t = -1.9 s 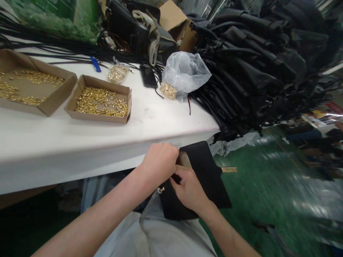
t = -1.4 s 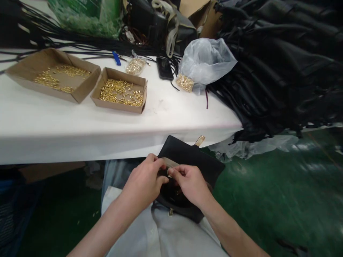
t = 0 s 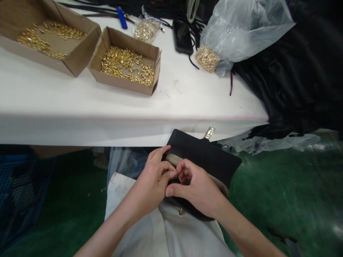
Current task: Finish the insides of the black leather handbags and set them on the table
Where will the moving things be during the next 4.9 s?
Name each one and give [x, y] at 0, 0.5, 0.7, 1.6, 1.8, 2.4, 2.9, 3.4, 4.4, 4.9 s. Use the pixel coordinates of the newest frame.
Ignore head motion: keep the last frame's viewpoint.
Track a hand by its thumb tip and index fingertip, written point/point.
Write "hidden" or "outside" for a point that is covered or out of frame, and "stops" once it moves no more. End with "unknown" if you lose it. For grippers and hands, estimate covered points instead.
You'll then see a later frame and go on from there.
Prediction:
black leather handbag with gold clasp: [197, 173] [196, 173] [197, 174] [194, 174] [195, 174] [194, 175] [191, 179] [190, 179] [192, 179] [188, 176]
left hand: [171, 170]/[177, 180] [166, 165]/[174, 176] [169, 166]/[178, 173] [165, 170]/[172, 178] [164, 172]/[173, 179] [156, 184]/[159, 176] [149, 188]/[155, 183] [149, 187]/[153, 186] [151, 187]/[154, 186] [151, 186]/[159, 181]
right hand: [162, 191]/[176, 178] [176, 181]/[172, 170] [173, 175]/[175, 171] [176, 178]/[172, 178] [176, 179]/[169, 179] [172, 175]/[169, 180] [163, 180]/[158, 182] [161, 180]/[158, 185] [160, 182]/[156, 188] [161, 183]/[155, 184]

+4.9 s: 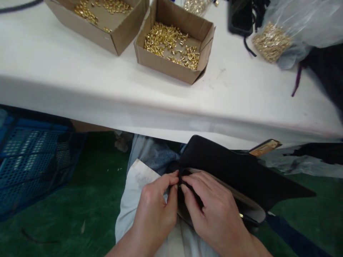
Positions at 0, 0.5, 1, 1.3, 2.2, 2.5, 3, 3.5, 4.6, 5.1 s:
black leather handbag with gold clasp: [222, 187] [217, 186] [220, 187] [220, 185] [225, 186] [223, 185] [219, 184] [216, 191] [225, 198] [230, 199]
left hand: [174, 184]/[183, 181] [173, 185]/[186, 185] [174, 190]/[184, 184] [173, 180]/[184, 183] [174, 185]/[186, 189] [176, 185]/[186, 191] [180, 189]/[189, 189] [184, 191]/[191, 192] [177, 186]/[183, 186] [183, 185]/[182, 182]
right hand: [187, 185]/[180, 185] [184, 186]/[179, 183] [186, 184]/[182, 181] [187, 179]/[182, 178] [190, 184]/[186, 185] [191, 182]/[186, 185] [189, 180]/[187, 185] [191, 185]/[189, 185] [193, 192]/[185, 190] [196, 184]/[192, 183]

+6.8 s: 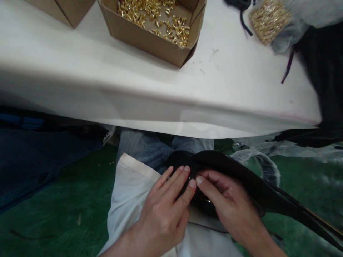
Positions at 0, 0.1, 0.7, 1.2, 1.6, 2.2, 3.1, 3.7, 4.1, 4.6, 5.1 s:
black leather handbag with gold clasp: [221, 187] [222, 188] [219, 188] [220, 188] [220, 187] [225, 180] [224, 182] [220, 183] [224, 183] [223, 181] [220, 177]
left hand: [178, 201]/[197, 183] [179, 201]/[198, 182] [179, 202]/[199, 181] [182, 199]/[190, 183] [185, 200]/[182, 170] [183, 188]/[192, 174] [183, 199]/[188, 183] [180, 191]/[188, 190] [178, 186]/[186, 189] [180, 185]/[186, 183] [175, 177]/[182, 182]
right hand: [196, 176]/[191, 182] [196, 176]/[191, 182] [194, 178]/[193, 183] [195, 184]/[192, 177] [200, 181]/[195, 175] [201, 178]/[194, 174] [197, 182]/[188, 179] [201, 187]/[182, 184] [194, 186]/[186, 185] [193, 180]/[185, 181] [189, 175]/[180, 175]

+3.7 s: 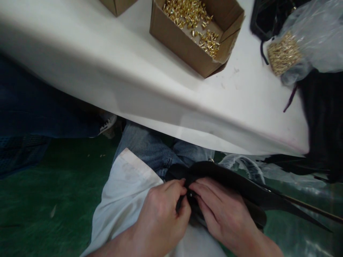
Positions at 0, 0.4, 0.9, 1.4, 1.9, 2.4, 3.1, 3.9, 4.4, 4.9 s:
black leather handbag with gold clasp: [222, 194] [226, 195] [226, 192] [223, 189] [221, 185] [217, 182] [215, 182] [213, 183] [215, 185] [215, 185]
left hand: [181, 196]/[189, 196] [179, 191]/[188, 195] [181, 190]/[188, 190] [178, 181]/[184, 188] [172, 175]/[177, 179] [167, 169]/[171, 172] [170, 166]/[172, 168] [169, 168]/[172, 175] [172, 172]/[175, 182] [173, 168]/[177, 175]
right hand: [202, 196]/[185, 190] [195, 193]/[188, 191] [195, 187]/[188, 187] [191, 182]/[182, 180] [187, 176]/[179, 177] [184, 170]/[175, 169] [185, 167]/[175, 165] [183, 170]/[175, 168] [186, 176]/[177, 174] [188, 174]/[177, 174]

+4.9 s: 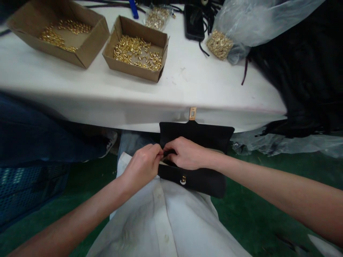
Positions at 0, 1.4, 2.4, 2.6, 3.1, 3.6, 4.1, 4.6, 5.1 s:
left hand: [157, 155]/[161, 159] [153, 159]/[159, 161] [158, 160]/[162, 157] [157, 159]/[161, 157] [156, 159]/[164, 154] [156, 158]/[163, 159] [154, 158]/[165, 156] [157, 161]/[166, 156] [160, 162]/[170, 153]
right hand: [171, 157]/[163, 159] [170, 163]/[164, 163] [169, 162]/[164, 164] [169, 164]/[163, 165] [167, 162]/[164, 162] [163, 161]/[166, 166] [163, 160]/[162, 162] [167, 160]/[167, 161] [171, 160]/[169, 163]

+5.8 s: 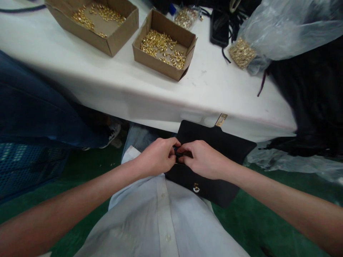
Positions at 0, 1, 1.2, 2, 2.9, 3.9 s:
black leather handbag with gold clasp: [210, 163] [211, 161] [211, 161] [199, 152] [219, 192] [177, 199]
left hand: [171, 156]/[181, 151] [176, 157]/[175, 147] [178, 165]/[177, 151] [228, 181]/[204, 132] [205, 148]/[206, 151] [201, 181]/[198, 182]
right hand: [181, 159]/[175, 160] [179, 155]/[178, 157] [181, 154]/[181, 157] [198, 131]/[205, 138] [218, 149]/[221, 154] [211, 173]/[207, 176]

